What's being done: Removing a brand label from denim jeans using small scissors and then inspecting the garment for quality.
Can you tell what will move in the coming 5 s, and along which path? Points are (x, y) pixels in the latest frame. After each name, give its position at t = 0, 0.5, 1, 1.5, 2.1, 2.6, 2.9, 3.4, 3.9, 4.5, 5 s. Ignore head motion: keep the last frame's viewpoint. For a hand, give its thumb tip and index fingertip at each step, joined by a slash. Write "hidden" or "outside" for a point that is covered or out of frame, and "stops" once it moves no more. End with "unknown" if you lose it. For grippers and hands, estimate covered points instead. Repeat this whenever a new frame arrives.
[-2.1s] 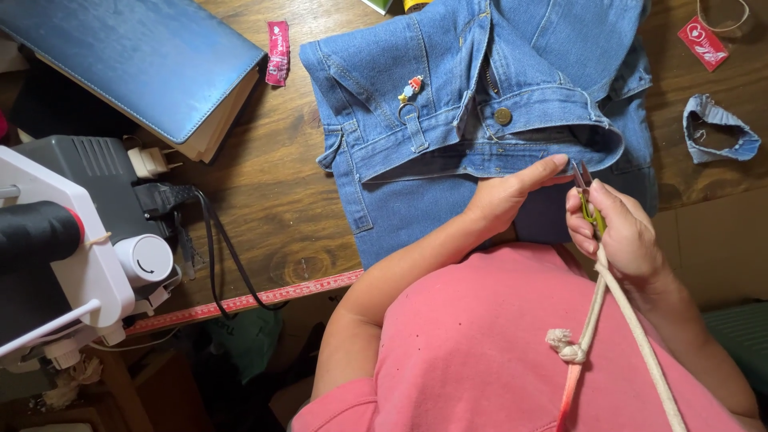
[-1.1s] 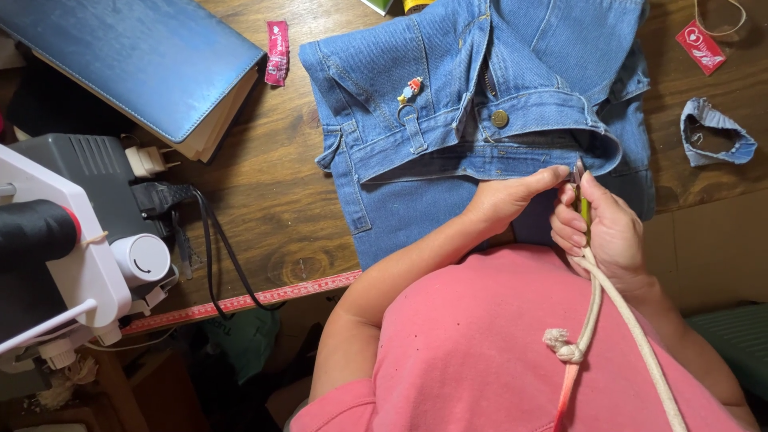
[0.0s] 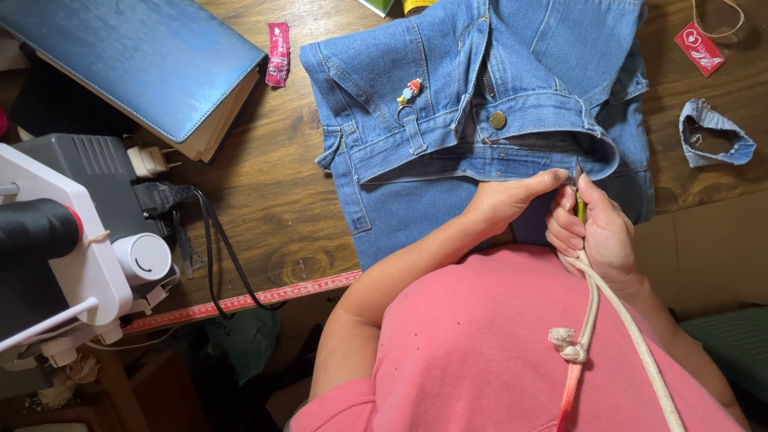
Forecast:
blue denim cargo jeans: (490, 102) (491, 103) (488, 101) (485, 106) (472, 121) (438, 122) (456, 105) (448, 111) (444, 109) (443, 129) (441, 128)
yellow-green thread snips: (580, 196) (582, 203) (659, 181) (685, 160) (580, 173) (466, 128) (391, 120) (455, 178) (365, 144) (425, 229) (420, 231)
left hand: (563, 169)/(556, 182) (559, 166)/(563, 166) (558, 167)/(563, 163) (431, 151)/(435, 150) (370, 186)/(350, 166) (380, 177)/(362, 170) (392, 178)/(400, 181) (409, 186)/(414, 178) (405, 180)/(406, 184) (405, 186)/(411, 184) (400, 189)/(406, 187)
right hand: (583, 177)/(568, 205) (587, 183)/(567, 213) (595, 175)/(620, 185) (610, 153)/(645, 162) (535, 177)/(560, 177) (419, 152)/(452, 143) (372, 153)/(378, 130) (428, 173)/(442, 176) (352, 152)/(343, 141) (427, 205)/(412, 238) (423, 208)/(406, 238)

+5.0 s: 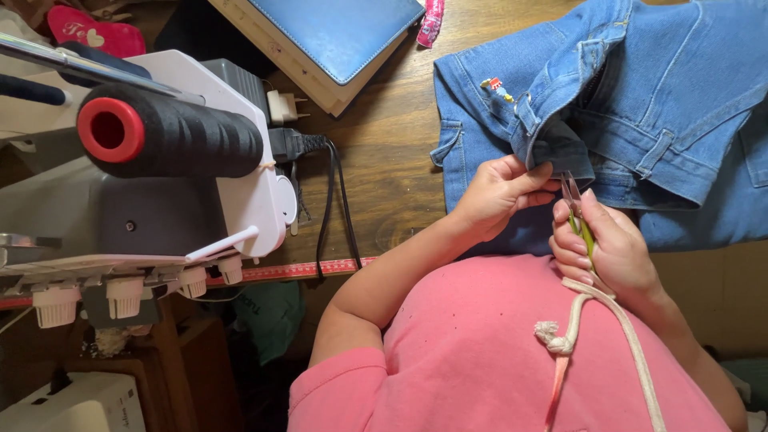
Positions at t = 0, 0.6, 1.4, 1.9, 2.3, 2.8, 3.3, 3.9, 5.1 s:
yellow-green thread snips: (576, 212) (568, 220) (560, 211) (566, 211) (564, 210) (564, 210) (565, 206) (572, 213) (570, 204)

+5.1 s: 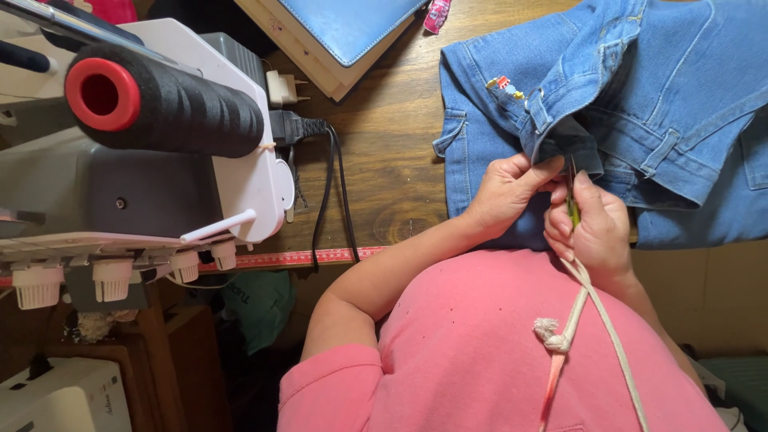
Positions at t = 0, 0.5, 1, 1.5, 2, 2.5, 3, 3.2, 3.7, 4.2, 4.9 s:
blue denim cargo jeans: (614, 106) (620, 103) (617, 105) (619, 104) (618, 104) (618, 106) (612, 103) (610, 102) (616, 99) (614, 103) (574, 60)
yellow-green thread snips: (572, 198) (574, 193) (575, 196) (581, 195) (578, 195) (564, 194) (560, 193) (563, 194) (573, 191) (636, 221) (600, 102)
left hand: (561, 162)/(560, 169) (567, 165)/(567, 164) (561, 166)/(557, 181) (563, 167)/(557, 177) (555, 160)/(561, 163) (559, 153)/(561, 174) (554, 150)/(554, 163) (551, 150)/(553, 162) (557, 157)/(561, 160) (550, 159)/(559, 159) (534, 136)/(552, 146)
right hand: (583, 173)/(555, 199) (582, 163)/(556, 194) (580, 159)/(563, 198) (594, 166)/(558, 196) (597, 161)/(553, 202) (572, 165)/(550, 210) (572, 165)/(543, 204) (575, 167)/(545, 206) (582, 161)/(555, 204) (650, 181)/(621, 214) (587, 77)/(582, 105)

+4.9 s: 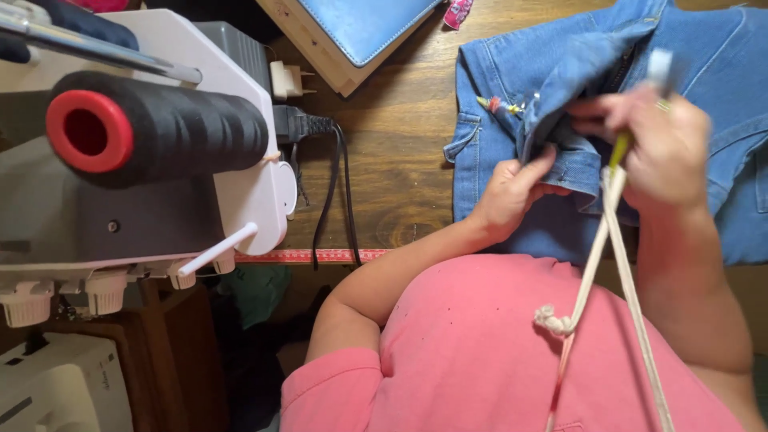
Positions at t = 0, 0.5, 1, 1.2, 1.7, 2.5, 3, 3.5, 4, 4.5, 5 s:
blue denim cargo jeans: (606, 78) (627, 127) (635, 124) (636, 122) (632, 124) (634, 123) (633, 122) (633, 118) (635, 122) (631, 123) (650, 129)
yellow-green thread snips: (630, 130) (573, 208) (584, 210) (587, 212) (594, 210) (595, 209) (596, 206) (592, 204) (592, 205) (589, 214) (604, 237)
left hand: (553, 153)/(570, 164) (549, 141)/(571, 172) (566, 161)/(572, 169) (567, 165)/(576, 164) (566, 164)/(577, 162) (568, 166)/(578, 164) (568, 167)/(579, 169) (570, 168)/(577, 169) (568, 169)/(573, 174) (565, 165)/(572, 167) (563, 172)/(567, 165)
right hand: (620, 101)/(610, 130) (591, 191)/(559, 218) (600, 194)/(566, 221) (600, 196)/(568, 222) (605, 196)/(571, 222) (604, 193)/(574, 222) (605, 186)/(572, 216) (594, 182)/(573, 214) (596, 182)/(574, 215) (593, 192)/(570, 229) (580, 205)/(567, 234)

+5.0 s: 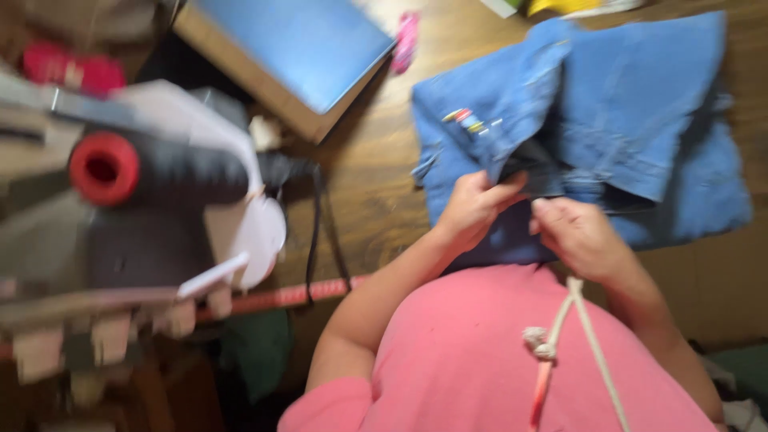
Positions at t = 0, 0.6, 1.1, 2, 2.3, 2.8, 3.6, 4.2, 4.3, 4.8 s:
blue denim cargo jeans: (582, 132) outside outside outside outside (755, 12) outside outside (640, 83) (752, 92)
yellow-green thread snips: (572, 233) (595, 258) stops
left hand: (521, 181)/(524, 174) (507, 183)/(504, 180) (459, 197)/(434, 178) (567, 118)/(548, 95) (569, 16)/(533, 40) outside outside (399, 222)/(386, 227) (403, 221)/(383, 226) (380, 179)/(368, 175)
right hand: (540, 205)/(536, 234) (631, 208)/(651, 190) (730, 151)/(752, 132) outside outside unknown

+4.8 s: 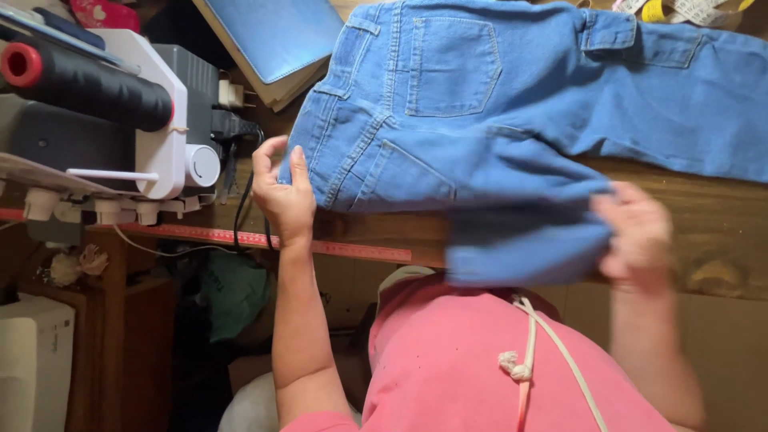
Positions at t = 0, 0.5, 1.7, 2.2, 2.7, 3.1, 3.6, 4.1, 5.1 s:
blue denim cargo jeans: (498, 120) (523, 161) (584, 147) (617, 102) (459, 137) stops
small faded ripped jeans: hidden hidden hidden hidden hidden (459, 203) (464, 206) (419, 243) (413, 243)
left hand: (299, 149)/(288, 143) (373, 154)/(354, 158) (399, 166)/(361, 124) (496, 218)/(502, 167) (520, 226)/(529, 181) (335, 167)/(354, 122) (360, 199)/(336, 143) (354, 201)/(369, 180) (380, 203)/(352, 190)
right hand: (590, 200)/(592, 188) (634, 199)/(646, 206) (675, 124)/(686, 139) unknown

